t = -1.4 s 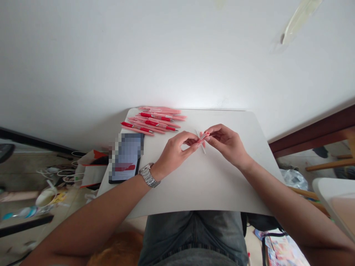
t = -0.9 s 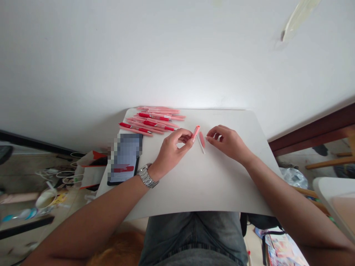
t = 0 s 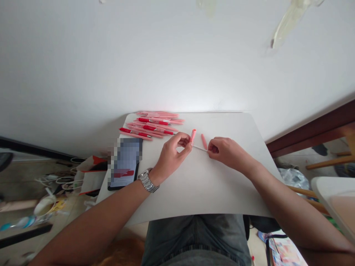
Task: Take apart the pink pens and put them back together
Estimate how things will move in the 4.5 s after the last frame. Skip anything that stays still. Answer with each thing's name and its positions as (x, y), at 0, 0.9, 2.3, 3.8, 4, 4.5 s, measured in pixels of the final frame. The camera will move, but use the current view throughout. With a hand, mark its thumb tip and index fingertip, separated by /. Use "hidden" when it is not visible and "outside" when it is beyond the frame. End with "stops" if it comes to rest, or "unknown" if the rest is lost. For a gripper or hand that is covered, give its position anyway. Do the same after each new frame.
pink pen front barrel: (192, 137) (204, 147) (201, 148) (202, 150) (201, 149) (199, 148)
white pen refill: (202, 149) (228, 122) (208, 133) (208, 138) stops
left hand: (193, 144)/(191, 143) (206, 154)/(204, 153) (201, 153)/(201, 152) (203, 156)/(203, 155) (201, 154)/(201, 151) (200, 153)/(201, 150)
right hand: (212, 151)/(214, 154) (216, 133)/(216, 133) (207, 142)/(199, 142) (210, 137)/(207, 139) (210, 139)/(208, 139) (212, 137)/(207, 133)

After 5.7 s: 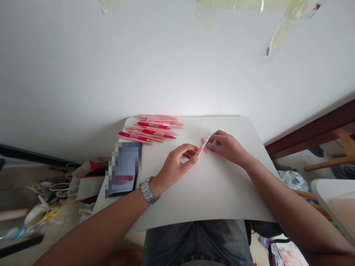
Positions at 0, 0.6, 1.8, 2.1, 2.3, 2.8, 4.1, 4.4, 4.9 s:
right hand: (208, 146)/(206, 145) (210, 147)/(209, 145) (217, 136)/(220, 133) (217, 137)/(218, 133) (216, 138)/(217, 135) (212, 142)/(212, 139) (220, 134)/(215, 134) (213, 134)/(213, 136) (205, 145)/(211, 147)

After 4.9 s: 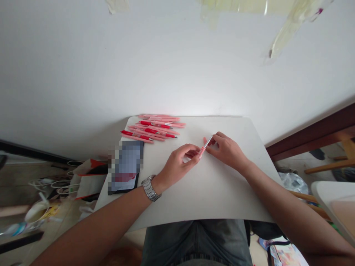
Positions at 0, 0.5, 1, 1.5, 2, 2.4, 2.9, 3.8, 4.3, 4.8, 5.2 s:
pink pen front barrel: (201, 152) (200, 151) (200, 151) (200, 152) (200, 153) (199, 153) (197, 153) (193, 152) stops
pink pen rear barrel: (206, 143) (209, 137) (220, 130) (225, 131) (225, 132) (226, 134) (219, 139) (212, 142) stops
right hand: (206, 145)/(212, 147) (209, 141)/(211, 142) (224, 130)/(224, 131) (226, 130)/(226, 130) (225, 132)/(225, 131) (225, 134)/(225, 132) (219, 138)/(218, 137) (213, 145)/(210, 143) (211, 146)/(212, 144) (211, 146)/(212, 147) (212, 148)/(209, 141)

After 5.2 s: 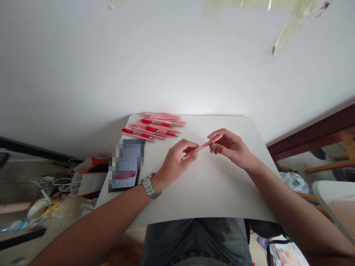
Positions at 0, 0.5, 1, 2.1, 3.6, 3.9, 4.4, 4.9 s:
left hand: (199, 151)/(199, 151) (199, 151)/(198, 151) (199, 151)/(199, 151) (200, 152)/(199, 152) (201, 155)/(196, 157) (201, 156)/(196, 158) (202, 154)/(199, 156) (201, 156)/(197, 159)
right hand: (212, 146)/(210, 139) (213, 147)/(209, 140) (214, 146)/(209, 138) (212, 146)/(207, 141) (210, 147)/(210, 148) (209, 147)/(211, 149) (216, 140)/(207, 135) (212, 143)/(209, 145)

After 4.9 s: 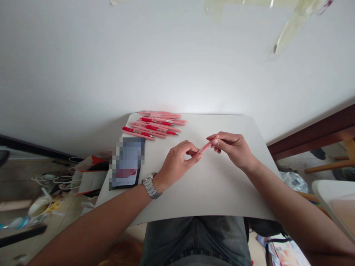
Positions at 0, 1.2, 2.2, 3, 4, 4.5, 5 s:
pink pen front barrel: (197, 154) (195, 161) (199, 149) (203, 154) stops
pink pen rear barrel: (211, 143) (207, 141) (209, 130) (207, 134) (206, 135) stops
left hand: (201, 155)/(197, 158) (205, 155)/(201, 160) (201, 150)/(199, 156) (203, 152)/(205, 156) stops
right hand: (212, 142)/(209, 143) (210, 149)/(199, 148) (202, 144)/(201, 147) (208, 137)/(209, 122) (207, 137)/(205, 124) stops

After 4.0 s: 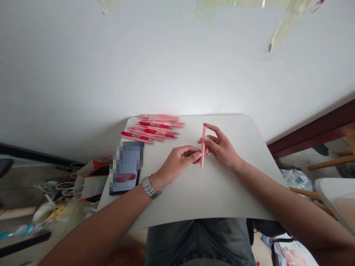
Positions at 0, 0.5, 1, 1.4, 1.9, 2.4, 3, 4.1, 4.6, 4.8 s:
pink pen front barrel: (202, 157) (203, 158) (203, 158) (203, 159) (203, 158) (214, 146) (239, 136) (232, 122) stops
pink pen rear barrel: (204, 137) (204, 137) (204, 138) (204, 138) (204, 137) (217, 127) (234, 120) (241, 126) stops
left hand: (204, 155)/(207, 156) (204, 156)/(205, 158) (204, 156)/(205, 158) (204, 157)/(207, 156) (206, 158)/(207, 158) (201, 153)/(204, 158) (201, 156)/(202, 160) stops
right hand: (205, 139)/(203, 125) (205, 140)/(203, 126) (205, 139)/(203, 127) (205, 139)/(202, 127) (205, 139)/(203, 124) (217, 128)/(219, 116) (232, 124)/(233, 122) (238, 126)/(234, 122) stops

